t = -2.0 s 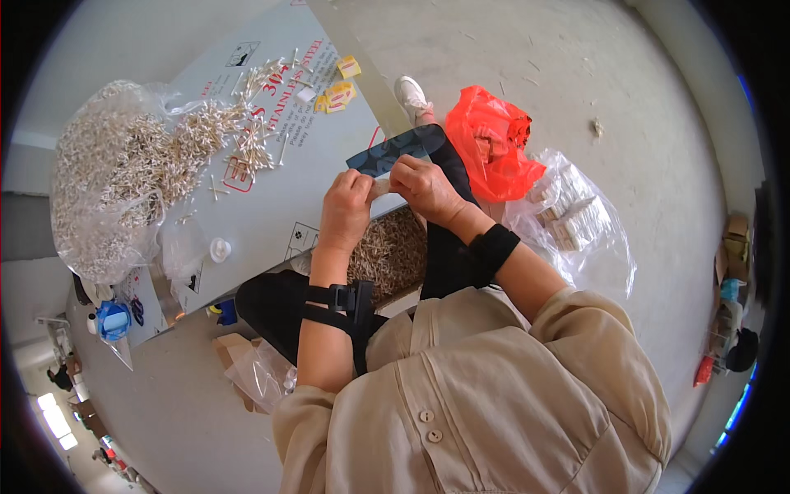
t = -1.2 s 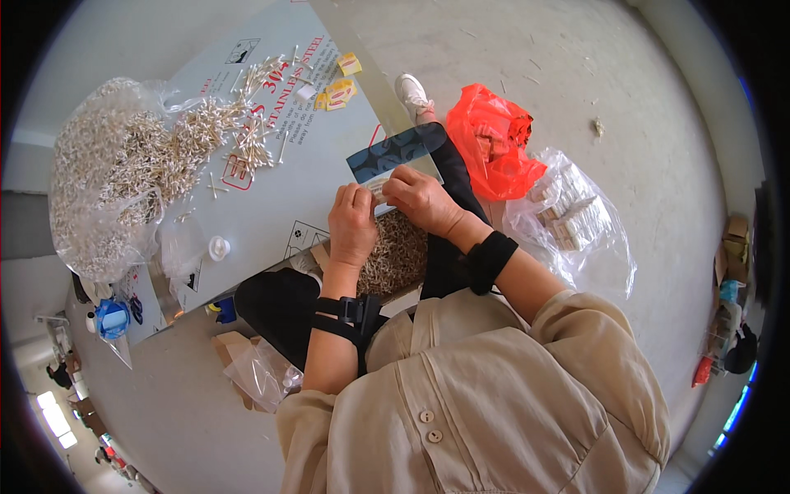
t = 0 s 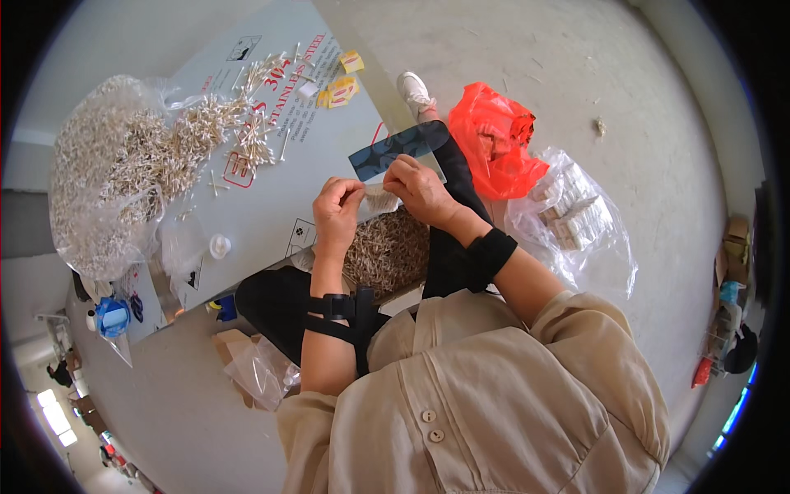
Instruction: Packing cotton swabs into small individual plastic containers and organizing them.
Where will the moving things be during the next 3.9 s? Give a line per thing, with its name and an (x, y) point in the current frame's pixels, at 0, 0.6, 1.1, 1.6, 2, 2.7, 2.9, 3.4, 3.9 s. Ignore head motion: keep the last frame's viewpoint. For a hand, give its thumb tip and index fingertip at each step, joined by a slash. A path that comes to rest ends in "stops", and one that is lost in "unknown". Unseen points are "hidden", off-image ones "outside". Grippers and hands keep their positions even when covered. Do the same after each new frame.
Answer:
left hand: (362, 189)/(359, 187) (354, 197)/(353, 195) (348, 201)/(348, 197) (344, 191)/(345, 190) (345, 194)/(344, 191) (364, 204)/(364, 203) (354, 213)/(354, 212) (359, 201)/(367, 195) (374, 203)/(357, 179)
right hand: (388, 186)/(393, 184) (376, 194)/(383, 189) (387, 193)/(392, 187) (395, 186)/(401, 179) (391, 192)/(397, 186) (390, 202)/(395, 195) (399, 201)/(402, 195) (395, 227)/(391, 223) (385, 211)/(381, 202)

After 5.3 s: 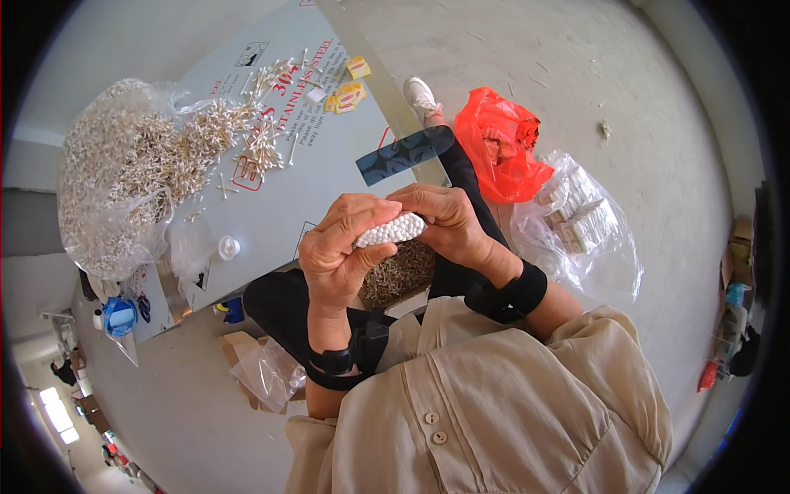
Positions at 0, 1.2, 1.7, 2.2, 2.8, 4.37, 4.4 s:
small clear packet of cotton swabs: (390, 231) (376, 217) (389, 228) (390, 235) (395, 235) (396, 219) (398, 218)
left hand: (409, 258)/(393, 208) (340, 201)/(363, 187) (418, 239)/(398, 208) (424, 245)/(401, 214) (410, 252)/(385, 219) (358, 199)/(374, 205) (359, 200)/(374, 204)
right hand: (401, 229)/(390, 208) (398, 228)/(385, 211) (392, 244)/(387, 219) (399, 234)/(389, 210) (404, 240)/(394, 214) (415, 189)/(411, 179) (414, 185)/(411, 180)

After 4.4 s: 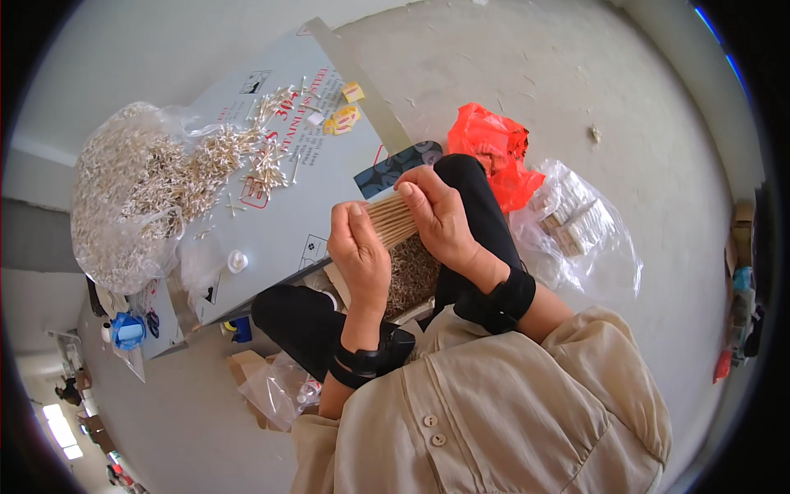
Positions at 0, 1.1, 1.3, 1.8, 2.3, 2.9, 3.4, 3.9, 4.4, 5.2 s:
small clear packet of cotton swabs: (390, 220) (397, 212) (398, 217) (377, 206) (380, 215) (382, 218) (383, 221) (397, 212) (406, 215) (398, 226)
left hand: (355, 204)/(369, 209) (379, 223)/(380, 213) (394, 225)/(394, 215) (370, 216)/(363, 204) (358, 202)/(357, 188) (351, 202)/(364, 202) (354, 217)/(365, 211) (390, 226)/(389, 217) (406, 233)/(408, 234) (379, 211)/(382, 197)
right hand: (402, 188)/(401, 186) (403, 193)/(393, 188) (396, 202)/(396, 200) (394, 224)/(394, 215) (396, 234)/(392, 183) (399, 254)/(390, 182) (400, 231)/(392, 189) (405, 200)/(399, 183) (397, 212)/(405, 209) (405, 203)/(397, 198)

